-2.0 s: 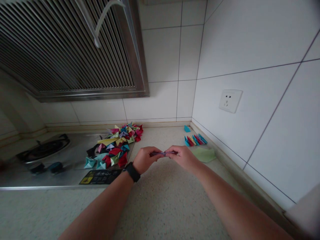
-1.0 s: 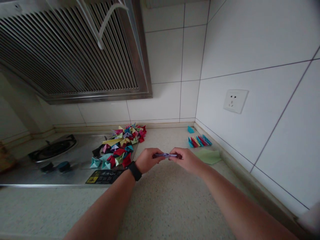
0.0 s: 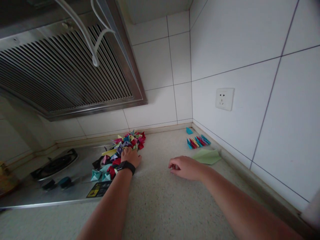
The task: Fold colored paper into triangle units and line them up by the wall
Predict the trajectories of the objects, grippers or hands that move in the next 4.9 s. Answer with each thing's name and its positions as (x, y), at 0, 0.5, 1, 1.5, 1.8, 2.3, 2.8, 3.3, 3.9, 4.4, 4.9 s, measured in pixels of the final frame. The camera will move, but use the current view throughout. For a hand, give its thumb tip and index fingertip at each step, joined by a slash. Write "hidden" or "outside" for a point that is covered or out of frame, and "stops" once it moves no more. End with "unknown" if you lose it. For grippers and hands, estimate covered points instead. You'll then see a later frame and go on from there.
light green folded paper: hidden (138, 149) (144, 143) (171, 162) (170, 162) (168, 159) (167, 158) (165, 156) (168, 159) stops
left hand: (140, 155)/(136, 153) (139, 155)/(138, 154) (141, 151)/(143, 151) (164, 164)/(167, 165) (163, 163)/(166, 164) (167, 164)/(165, 153) (167, 161)/(165, 160) (165, 157)/(163, 158) (168, 161)/(168, 161) (169, 162)/(170, 166) (167, 161)/(168, 167)
right hand: (173, 171)/(170, 169) (174, 172)/(171, 171) (173, 172)/(171, 170) (171, 172)/(167, 155) (171, 171)/(167, 157) (169, 161)/(167, 158) (169, 161)/(170, 160) (168, 156)/(169, 158) (170, 162)/(171, 161) (169, 163)/(171, 163) (169, 167)/(169, 168)

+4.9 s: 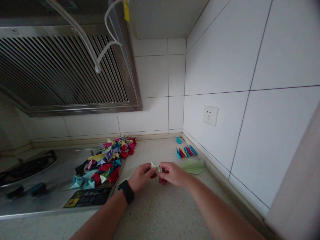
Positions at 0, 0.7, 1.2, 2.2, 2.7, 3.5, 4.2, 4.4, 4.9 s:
light green folded paper: (156, 168) (156, 173) (157, 171) (157, 171) (157, 170) (157, 174) stops
left hand: (157, 168)/(157, 175) (155, 167)/(154, 172) (154, 167)/(154, 168) (157, 174)/(156, 176) (157, 173)/(157, 175) (159, 177)/(157, 181) stops
right hand: (158, 175)/(158, 176) (158, 176)/(163, 180) (159, 174)/(162, 177) (159, 173)/(161, 175) stops

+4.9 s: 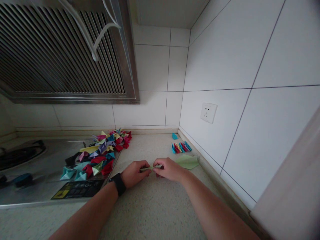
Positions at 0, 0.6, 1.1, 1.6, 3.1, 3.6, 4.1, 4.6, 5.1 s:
left hand: (151, 171)/(149, 173) (151, 171)/(149, 174) (151, 171)/(149, 174) (152, 171)/(149, 175) (152, 165)/(151, 169) (152, 167)/(151, 171) (154, 169)/(153, 171) (155, 174)/(155, 176) (153, 178)/(152, 179)

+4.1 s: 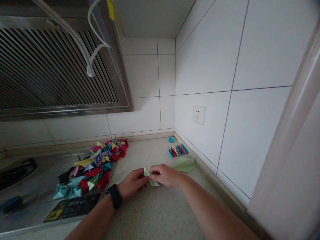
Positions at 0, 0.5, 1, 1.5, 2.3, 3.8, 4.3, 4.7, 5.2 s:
left hand: (150, 177)/(150, 179) (151, 182)/(152, 184) (149, 186)/(150, 187) (151, 188)/(150, 194) (149, 184)/(152, 197) (152, 181)/(145, 195) (150, 178)/(145, 189) (148, 177)/(143, 189) (148, 175)/(146, 189)
right hand: (150, 178)/(152, 180) (150, 178)/(153, 180) (149, 181)/(151, 183) (148, 180)/(151, 183) (146, 179)/(150, 185) (146, 176)/(151, 181) (148, 174)/(151, 180) stops

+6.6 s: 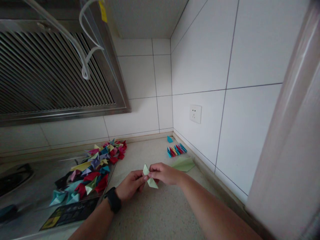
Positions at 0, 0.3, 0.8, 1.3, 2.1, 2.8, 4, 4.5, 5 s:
light green folded paper: (149, 176) (149, 176) (148, 177) (147, 175) (146, 172) stops

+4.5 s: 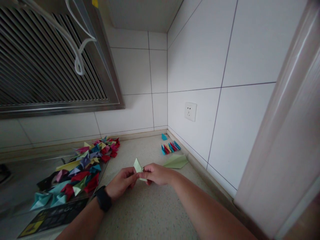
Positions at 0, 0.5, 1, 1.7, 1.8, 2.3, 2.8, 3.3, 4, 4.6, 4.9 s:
right hand: (139, 176)/(144, 181) (140, 176)/(145, 181) (140, 176)/(145, 181) (142, 177)/(146, 181) (142, 177)/(146, 181) (141, 177)/(144, 181) (141, 179)/(144, 181) (141, 181)/(145, 184) (143, 173)/(146, 178) (174, 159)/(172, 159) (178, 164)/(175, 163)

